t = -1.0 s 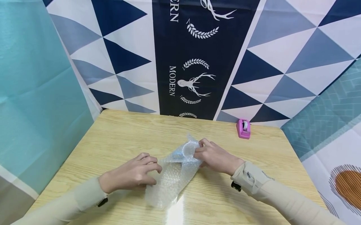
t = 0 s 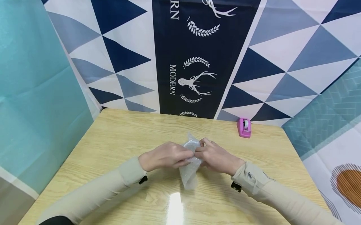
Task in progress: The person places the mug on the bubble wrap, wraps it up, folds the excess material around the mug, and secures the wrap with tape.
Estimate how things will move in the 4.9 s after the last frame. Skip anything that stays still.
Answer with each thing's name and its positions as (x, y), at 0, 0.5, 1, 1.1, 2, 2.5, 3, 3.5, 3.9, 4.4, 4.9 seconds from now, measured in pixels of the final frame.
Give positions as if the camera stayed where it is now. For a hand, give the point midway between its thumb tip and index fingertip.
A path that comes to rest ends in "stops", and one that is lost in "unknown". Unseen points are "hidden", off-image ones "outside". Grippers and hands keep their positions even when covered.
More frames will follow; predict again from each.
bubble wrap sheet: (189, 162) (191, 159) (192, 158) (192, 158) (192, 158) (191, 155) (192, 157) stops
left hand: (194, 159) (197, 149) (200, 147) (201, 147) (201, 144) (199, 162) (196, 164) (195, 165) (196, 164) (199, 163) (200, 164)

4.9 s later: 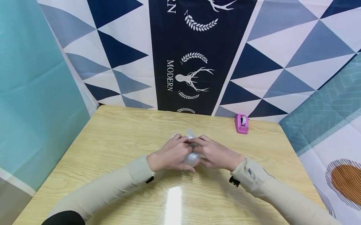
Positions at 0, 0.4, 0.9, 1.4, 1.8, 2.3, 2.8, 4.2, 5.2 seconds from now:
right hand: (198, 159) (197, 157) (197, 158) (197, 156) (218, 135) (245, 123) (253, 127) (249, 125) (248, 124)

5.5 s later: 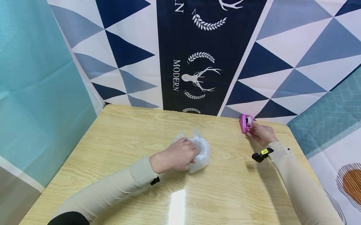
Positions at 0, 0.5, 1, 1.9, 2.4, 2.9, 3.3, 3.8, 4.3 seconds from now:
right hand: (256, 124) (258, 127) (259, 127) (256, 138) (261, 139) (257, 129) (256, 125) (255, 127) (256, 132)

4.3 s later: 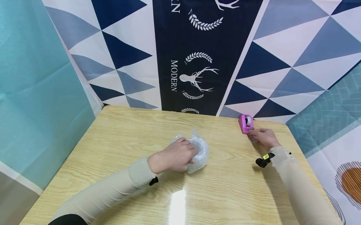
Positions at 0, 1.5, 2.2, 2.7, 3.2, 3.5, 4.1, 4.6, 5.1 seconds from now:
strip of clear tape: (251, 133) (202, 149) (199, 149) (206, 154) (206, 154) (205, 154) (206, 155) (205, 149) (203, 148)
right hand: (255, 132) (207, 153) (205, 153) (212, 157) (214, 158) (214, 158) (213, 155) (210, 150) (204, 147)

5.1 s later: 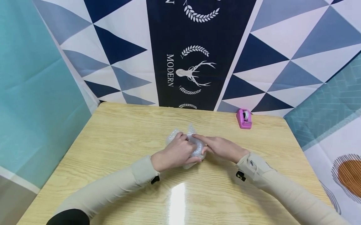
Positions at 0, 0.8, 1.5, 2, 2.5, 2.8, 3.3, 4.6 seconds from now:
light blue mug: (193, 146) (194, 145) (189, 145) (186, 141) stops
bubble wrap sheet: (194, 147) (195, 147) (191, 147) (188, 143) stops
left hand: (202, 157) (204, 156) (190, 155) (186, 147) (189, 146) (182, 142) (189, 146) (189, 148)
right hand: (202, 143) (203, 143) (204, 150) (203, 148) (244, 119) (254, 122) (253, 124) (252, 118)

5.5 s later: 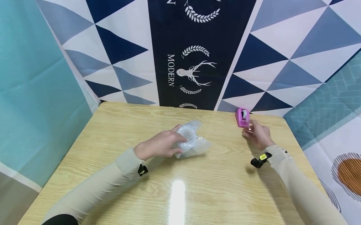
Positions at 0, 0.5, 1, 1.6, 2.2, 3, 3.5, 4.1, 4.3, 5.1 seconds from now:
strip of clear tape: (248, 128) (246, 128) (244, 129) (194, 144) (185, 149) (186, 153) (188, 152) (189, 149) stops
right hand: (254, 123) (252, 133) (246, 130) (202, 146) (192, 155) (194, 159) (197, 157) (198, 154) (200, 154) (200, 151)

